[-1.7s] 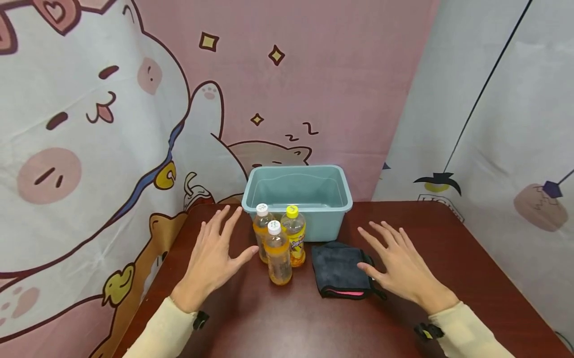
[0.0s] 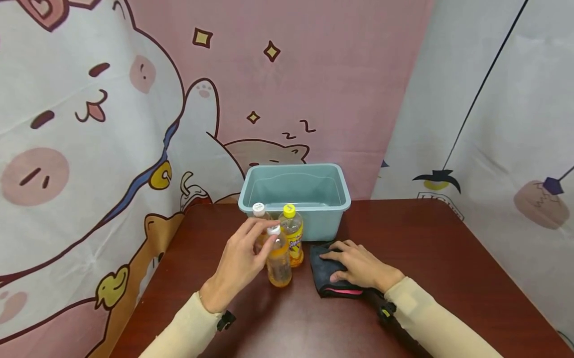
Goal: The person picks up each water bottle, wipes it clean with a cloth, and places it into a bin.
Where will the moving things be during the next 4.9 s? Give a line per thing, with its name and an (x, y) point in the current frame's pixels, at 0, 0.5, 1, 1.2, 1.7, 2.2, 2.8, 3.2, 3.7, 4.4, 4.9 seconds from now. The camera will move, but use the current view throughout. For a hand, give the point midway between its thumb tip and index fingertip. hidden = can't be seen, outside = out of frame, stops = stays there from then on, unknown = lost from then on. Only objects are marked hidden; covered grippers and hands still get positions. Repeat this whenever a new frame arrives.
white-capped bottle with orange label: (278, 260) (285, 261) (292, 262) (297, 263) (302, 262) (305, 261) (309, 259) (311, 260) (309, 264) (313, 260) (317, 255)
dark gray and pink cloth: (336, 271) (337, 271) (339, 269) (342, 269) (347, 269) (352, 256) (340, 256) (335, 254) (327, 258) (337, 273) (346, 280)
left hand: (284, 233) (292, 236) (300, 237) (304, 237) (311, 237) (314, 236) (320, 236) (321, 235) (321, 235) (324, 237) (328, 232)
right hand: (331, 269) (333, 269) (337, 267) (340, 265) (345, 260) (353, 246) (340, 241) (333, 238) (325, 240) (331, 263) (338, 272)

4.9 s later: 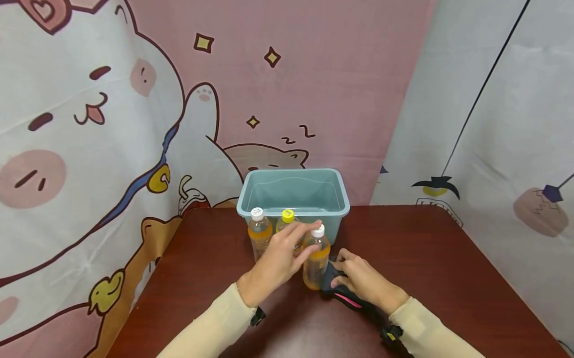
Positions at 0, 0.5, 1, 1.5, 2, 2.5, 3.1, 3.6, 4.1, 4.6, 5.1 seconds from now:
dark gray and pink cloth: (344, 285) (346, 286) (344, 269) (342, 256) (341, 257) (345, 263) (346, 285) (347, 290) (348, 287) (346, 277) (348, 271)
right hand: (336, 277) (335, 273) (337, 254) (336, 238) (334, 240) (339, 246) (336, 271) (336, 277) (336, 271) (337, 259) (339, 250)

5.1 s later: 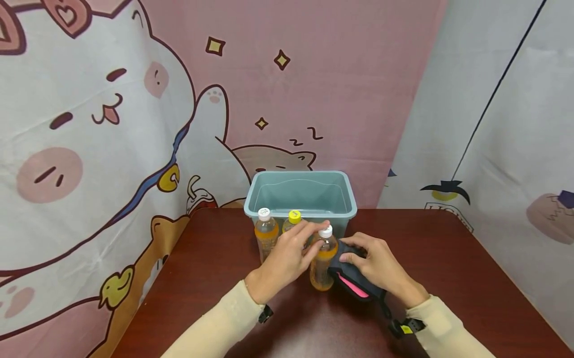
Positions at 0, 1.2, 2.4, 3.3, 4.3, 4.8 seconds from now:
dark gray and pink cloth: (354, 273) (348, 263) (351, 285) (354, 293) (352, 275) (346, 259)
right hand: (345, 251) (343, 243) (343, 266) (341, 278) (342, 255) (341, 240)

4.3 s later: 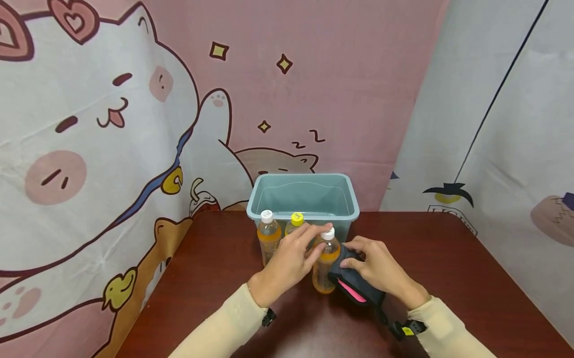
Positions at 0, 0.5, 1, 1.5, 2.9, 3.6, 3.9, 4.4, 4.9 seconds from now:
dark gray and pink cloth: (354, 277) (349, 261) (348, 263) (352, 264) (354, 267) (356, 289) (359, 299) (358, 300) (357, 286)
right hand: (344, 257) (344, 241) (343, 242) (347, 243) (346, 250) (346, 277) (344, 288) (344, 288) (346, 269)

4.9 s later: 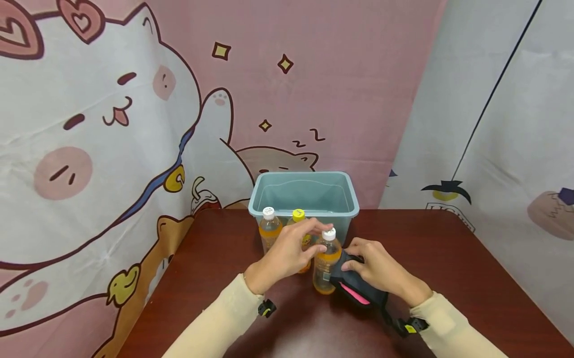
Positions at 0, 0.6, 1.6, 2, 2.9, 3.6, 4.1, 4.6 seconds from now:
dark gray and pink cloth: (357, 280) (350, 260) (357, 273) (356, 287) (358, 296) (356, 282) (349, 259) (349, 260)
right hand: (347, 264) (344, 244) (349, 259) (346, 276) (345, 283) (346, 266) (344, 244) (343, 243)

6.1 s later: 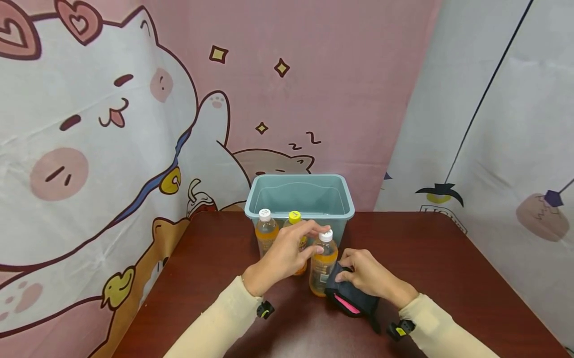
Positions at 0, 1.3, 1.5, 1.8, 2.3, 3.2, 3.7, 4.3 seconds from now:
dark gray and pink cloth: (351, 290) (351, 285) (354, 276) (349, 264) (346, 263) (359, 257) (362, 257) (352, 264)
right hand: (340, 279) (341, 268) (343, 260) (342, 245) (340, 241) (355, 241) (358, 240) (345, 247)

